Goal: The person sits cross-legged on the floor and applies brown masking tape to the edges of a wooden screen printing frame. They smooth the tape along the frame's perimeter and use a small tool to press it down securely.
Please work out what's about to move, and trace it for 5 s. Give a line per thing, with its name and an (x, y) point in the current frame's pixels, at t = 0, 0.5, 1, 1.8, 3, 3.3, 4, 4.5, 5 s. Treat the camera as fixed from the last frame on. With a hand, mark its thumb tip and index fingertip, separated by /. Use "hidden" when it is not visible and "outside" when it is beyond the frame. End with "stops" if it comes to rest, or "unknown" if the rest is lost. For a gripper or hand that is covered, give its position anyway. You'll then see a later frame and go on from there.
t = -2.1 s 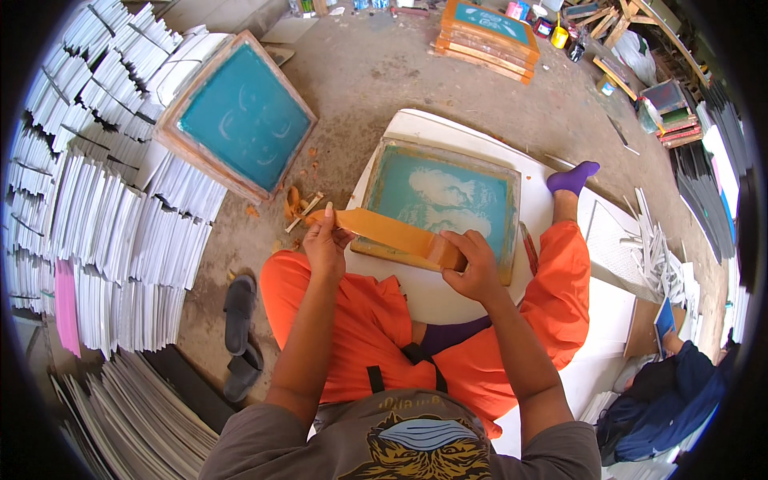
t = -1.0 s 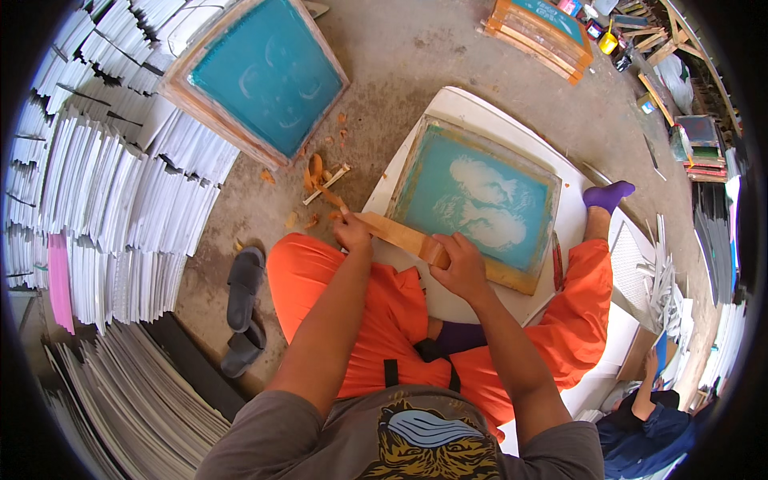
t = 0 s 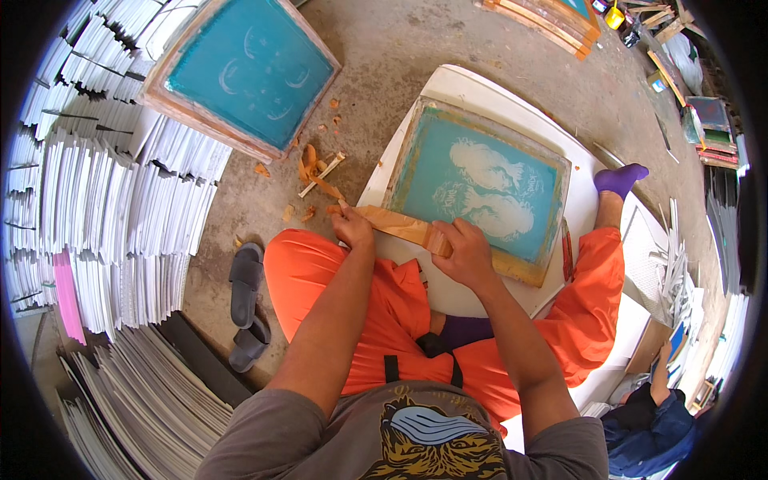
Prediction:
roll of brown tape: (439, 240) (437, 239) (437, 238) (435, 234) (436, 234) (434, 233) (436, 234) (440, 236) (459, 245)
left hand: (342, 201)/(347, 213) (343, 201)/(347, 213) (348, 201)/(348, 211) (351, 201)/(345, 210) (385, 224)/(365, 210) (361, 221)/(356, 202) (392, 220)/(378, 205) stops
right hand: (438, 254)/(439, 225) (437, 252)/(437, 223) (438, 251)/(436, 224) (435, 247)/(434, 218) (435, 246)/(434, 217) (436, 245)/(433, 218) (436, 247)/(435, 217) (437, 250)/(441, 218) (460, 260)/(455, 226)

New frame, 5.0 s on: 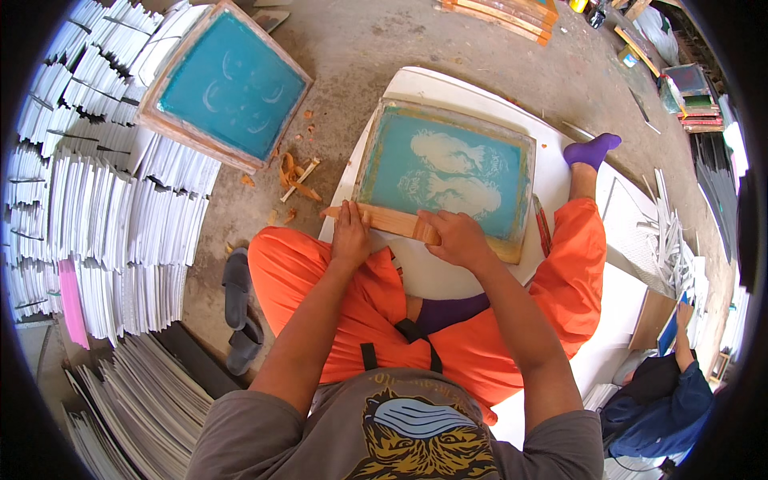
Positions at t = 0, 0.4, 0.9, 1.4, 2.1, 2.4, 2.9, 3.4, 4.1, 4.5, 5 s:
roll of brown tape: (428, 229) (468, 237) (520, 250) (532, 256) (536, 260) (535, 260) (532, 259) (528, 258) stops
right hand: (431, 244)/(423, 211) (467, 249)/(463, 222) (509, 267)/(516, 236) (521, 272)/(530, 243) (523, 274)/(534, 247) (525, 274)/(533, 252) (524, 272)/(532, 254) (523, 271)/(529, 254) (521, 270)/(527, 253) (520, 270)/(527, 251) (520, 267)/(522, 248)

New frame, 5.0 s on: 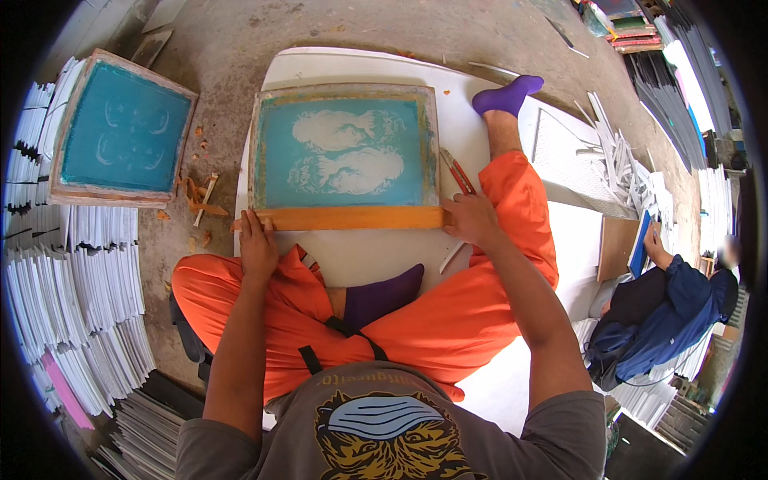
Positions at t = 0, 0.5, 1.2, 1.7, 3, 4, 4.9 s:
roll of brown tape: (450, 217) (448, 214) (466, 216) (466, 216) (466, 216) (466, 216) (477, 189)
red utility knife: (456, 172) (456, 172) (459, 170) (474, 153) (453, 229) (474, 245) (474, 157)
left hand: (268, 224)/(249, 209) (269, 218)/(251, 204) (287, 218)/(259, 201) (464, 247)/(445, 226) (433, 247)/(437, 212) stops
right hand: (448, 228)/(446, 206) (444, 225)/(442, 201) (453, 187)/(466, 166) (470, 163)/(478, 162) (450, 251)/(455, 223) (480, 256)/(478, 243) (477, 194)/(486, 188)

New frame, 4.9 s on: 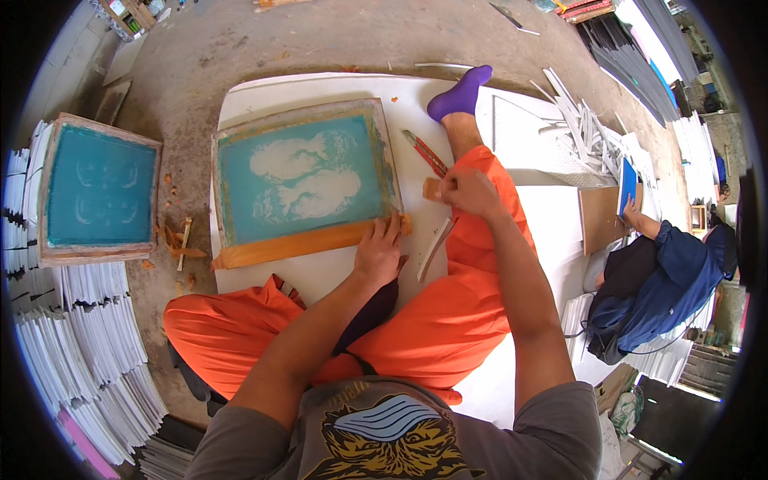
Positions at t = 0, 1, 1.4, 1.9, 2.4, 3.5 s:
roll of brown tape: (437, 190) (413, 138) stops
left hand: (401, 259)/(402, 220) (382, 266)/(377, 230) (246, 281)/(232, 251) (246, 291)/(237, 258) unknown
right hand: (439, 194)/(448, 186) (391, 229)/(408, 205) (262, 282)/(253, 249) (251, 276)/(244, 242) (307, 262)/(312, 227) (364, 240)/(376, 208)

